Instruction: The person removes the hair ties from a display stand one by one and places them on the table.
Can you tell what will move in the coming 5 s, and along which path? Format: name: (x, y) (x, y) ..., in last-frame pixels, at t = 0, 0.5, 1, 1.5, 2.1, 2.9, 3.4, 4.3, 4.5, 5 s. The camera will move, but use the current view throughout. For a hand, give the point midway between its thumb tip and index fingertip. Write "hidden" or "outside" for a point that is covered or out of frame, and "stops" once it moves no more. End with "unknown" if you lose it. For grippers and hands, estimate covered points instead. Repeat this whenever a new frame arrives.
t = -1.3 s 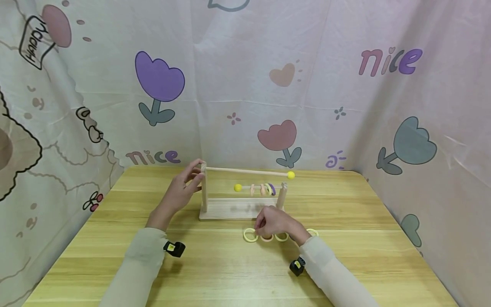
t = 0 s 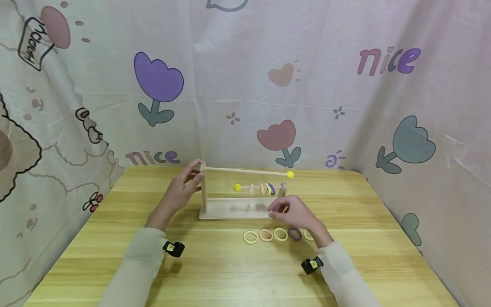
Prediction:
left hand: (198, 169) (198, 169) (197, 169) (197, 169) (198, 169) (199, 167) (212, 176) (240, 192) (243, 194) (247, 197)
right hand: (265, 216) (279, 202) (284, 193) (282, 188) stops

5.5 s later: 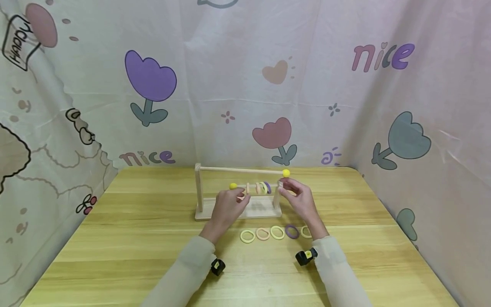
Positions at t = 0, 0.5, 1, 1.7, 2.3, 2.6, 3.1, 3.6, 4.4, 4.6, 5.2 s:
peach hair tie: (248, 188) (248, 188) (244, 189) (237, 189) (233, 187) (229, 185) (226, 189) (226, 201) (228, 221) (230, 225) (232, 235)
left hand: (244, 195) (242, 193) (239, 194) (232, 194) (225, 193) (224, 188) (220, 191) (220, 205) (223, 226) (224, 231) (229, 241)

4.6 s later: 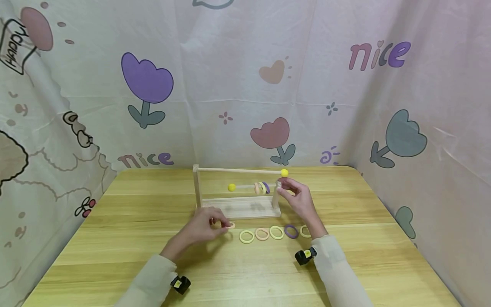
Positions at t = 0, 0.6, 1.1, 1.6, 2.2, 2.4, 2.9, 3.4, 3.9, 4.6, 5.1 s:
peach hair tie: (229, 226) (231, 235) stops
left hand: (223, 232) (228, 241) (227, 244) (227, 244) (227, 245) (229, 244) (241, 216) (249, 203) (253, 196) (253, 194) (246, 195)

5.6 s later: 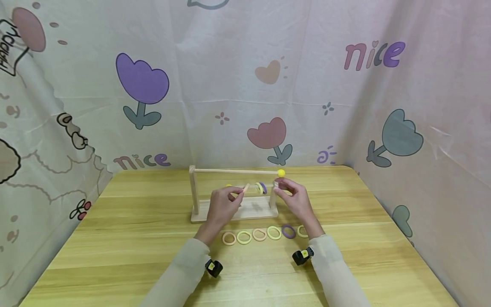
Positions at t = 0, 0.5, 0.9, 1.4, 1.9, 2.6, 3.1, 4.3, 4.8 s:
peach hair tie: (245, 189) (242, 189) (239, 190) (235, 189) (233, 188) (226, 186) (223, 185) (219, 189) (211, 193)
left hand: (239, 194) (235, 194) (231, 195) (225, 195) (221, 193) (216, 194) (212, 191) (207, 195) (202, 199)

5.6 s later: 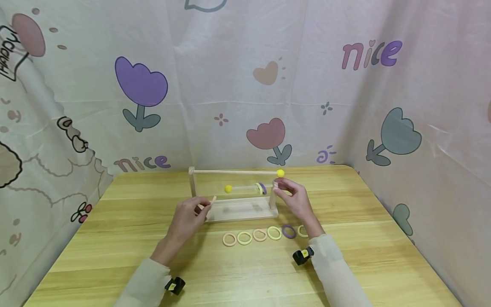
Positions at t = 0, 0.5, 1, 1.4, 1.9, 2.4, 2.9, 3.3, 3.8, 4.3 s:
peach hair tie: (212, 200) (209, 213) (213, 229) (215, 239) stops
left hand: (204, 208) (204, 218) (204, 235) (206, 245) (206, 249) (206, 250) (207, 250) (208, 248) (211, 244) (225, 225)

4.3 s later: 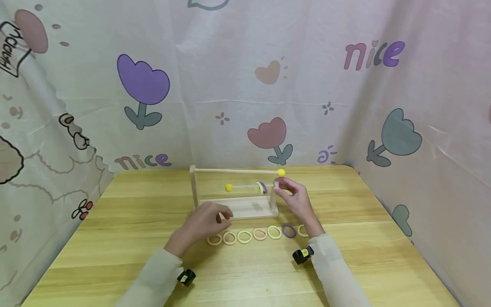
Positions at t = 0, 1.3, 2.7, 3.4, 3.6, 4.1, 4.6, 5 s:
yellow hair tie: (260, 188) (260, 188) (260, 187) (250, 189) (247, 190) (240, 191) (236, 190) (226, 187)
left hand: (226, 223) (249, 202) (258, 194) (247, 195) (242, 197) (232, 196) (225, 196) (220, 194)

